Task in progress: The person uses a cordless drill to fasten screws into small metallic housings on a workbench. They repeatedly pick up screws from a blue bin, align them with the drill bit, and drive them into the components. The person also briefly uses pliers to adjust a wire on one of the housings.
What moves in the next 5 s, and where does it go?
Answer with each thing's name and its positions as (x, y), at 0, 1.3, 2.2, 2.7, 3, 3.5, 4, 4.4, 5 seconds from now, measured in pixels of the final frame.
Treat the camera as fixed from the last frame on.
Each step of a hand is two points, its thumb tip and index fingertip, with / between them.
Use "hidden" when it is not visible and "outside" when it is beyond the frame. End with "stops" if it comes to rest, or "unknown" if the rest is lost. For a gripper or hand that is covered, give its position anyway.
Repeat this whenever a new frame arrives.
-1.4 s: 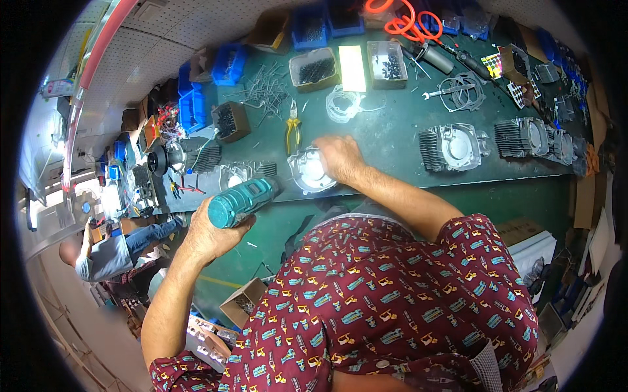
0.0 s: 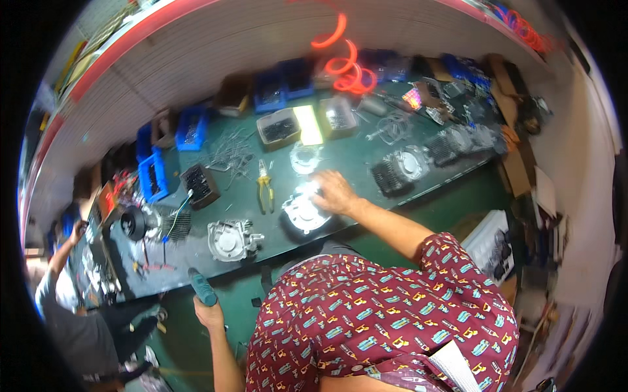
teal cordless drill: (202, 287) (202, 253) (261, 289) (254, 257) (253, 259) (252, 241) (254, 197) (259, 204) (265, 271)
finned silver metal housing: (307, 210) (305, 212) (293, 215) (289, 216) (289, 217) (293, 216) stops
left hand: (215, 297)/(202, 294) (218, 258)/(205, 258) (286, 295)/(271, 286) (278, 268)/(268, 260) (276, 269)/(263, 256) (274, 255)/(261, 239) (266, 229)/(263, 204) (265, 230)/(265, 205) (285, 288)/(276, 265)
right hand: (314, 196)/(311, 179) (363, 238)/(361, 232) (309, 210)/(303, 186) (305, 209)/(297, 205) (306, 207)/(301, 205) (301, 193)/(302, 188) (299, 197)/(299, 190) (299, 196)/(300, 188) (303, 193)/(304, 190)

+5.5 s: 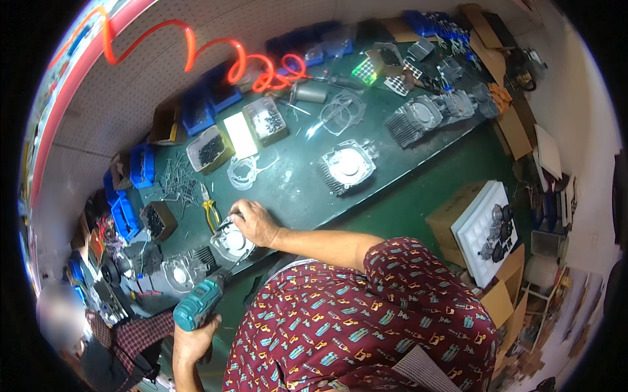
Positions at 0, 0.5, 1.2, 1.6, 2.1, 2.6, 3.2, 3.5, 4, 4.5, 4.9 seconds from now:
teal cordless drill: (200, 300) (193, 275) (236, 250) (249, 248) (299, 234) (290, 232) (281, 224) (278, 212) (331, 143) (323, 145) (323, 162)
finned silver metal housing: (347, 166) (347, 166) (347, 166) (347, 166) (347, 166) (347, 166) (345, 164) (347, 163) (349, 165) (351, 161) (360, 157)
left hand: (219, 319)/(214, 298) (217, 297)/(208, 278) (256, 271)/(252, 251) (268, 267)/(263, 255) (321, 243)/(313, 228) (314, 248)/(304, 234) (303, 237)/(295, 229) (301, 226)/(296, 225) (326, 169)/(311, 160) (334, 171)/(322, 160) (343, 183)/(328, 168)
right hand: (233, 218)/(235, 211) (270, 202)/(271, 199) (348, 179)/(341, 178) (352, 163)/(344, 165) (357, 130)/(350, 133) (357, 122)/(353, 127) (342, 171)/(340, 143) (343, 171)/(337, 146) (341, 173)/(334, 148) (337, 172)/(332, 149) (344, 122)/(343, 116)

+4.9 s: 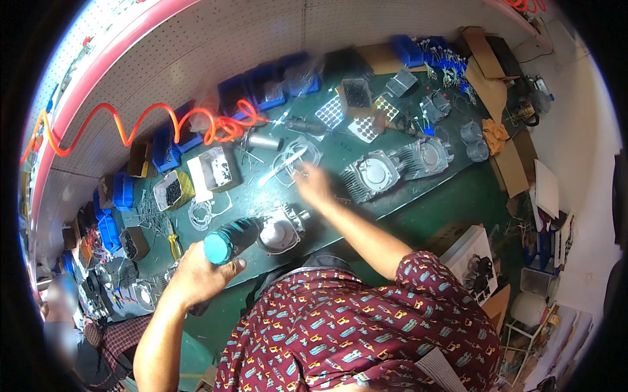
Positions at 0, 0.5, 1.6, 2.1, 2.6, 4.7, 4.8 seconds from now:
teal cordless drill: (232, 240) (232, 249) (215, 284) (223, 268) (223, 235) (219, 318) (219, 318)
finned silver metal housing: (282, 230) (282, 230) (274, 233) (276, 224) (271, 229) (260, 240) (260, 240)
left hand: (245, 264)/(239, 244) (248, 273)/(240, 257) (234, 299)/(229, 286) (241, 280)/(235, 271) (227, 251)/(215, 233) (236, 323)/(236, 312) (235, 323)/(237, 312)
right hand: (293, 175)/(297, 166) (332, 147)/(335, 144) (299, 204)/(296, 202) (279, 198)/(276, 189) (274, 211)/(268, 204) (247, 205)/(247, 215) (245, 205)/(245, 215)

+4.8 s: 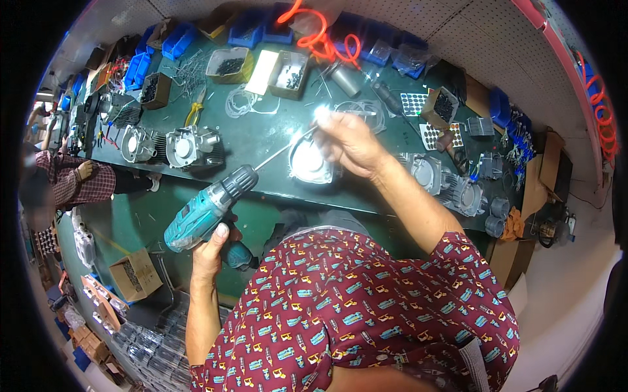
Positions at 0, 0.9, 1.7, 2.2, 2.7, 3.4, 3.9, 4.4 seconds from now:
teal cordless drill: (207, 211) (196, 221) (232, 231) (249, 234) (249, 155) (238, 170) (207, 196) (232, 220)
finned silver metal housing: (313, 160) (312, 164) (309, 167) (308, 167) (305, 169) stops
left hand: (224, 227)/(228, 215) (212, 231)/(215, 224) (249, 242)/(238, 233) (249, 242)/(236, 236) (248, 181)/(240, 164) (242, 195)/(237, 178) (222, 220)/(213, 202) (255, 236)/(244, 221)
right hand: (325, 119)/(315, 128) (314, 173)/(291, 138) (307, 174)/(290, 142) (307, 175)/(289, 143) (305, 174)/(287, 143) (300, 183)/(282, 140) (402, 147)/(398, 137) (399, 145)/(396, 139)

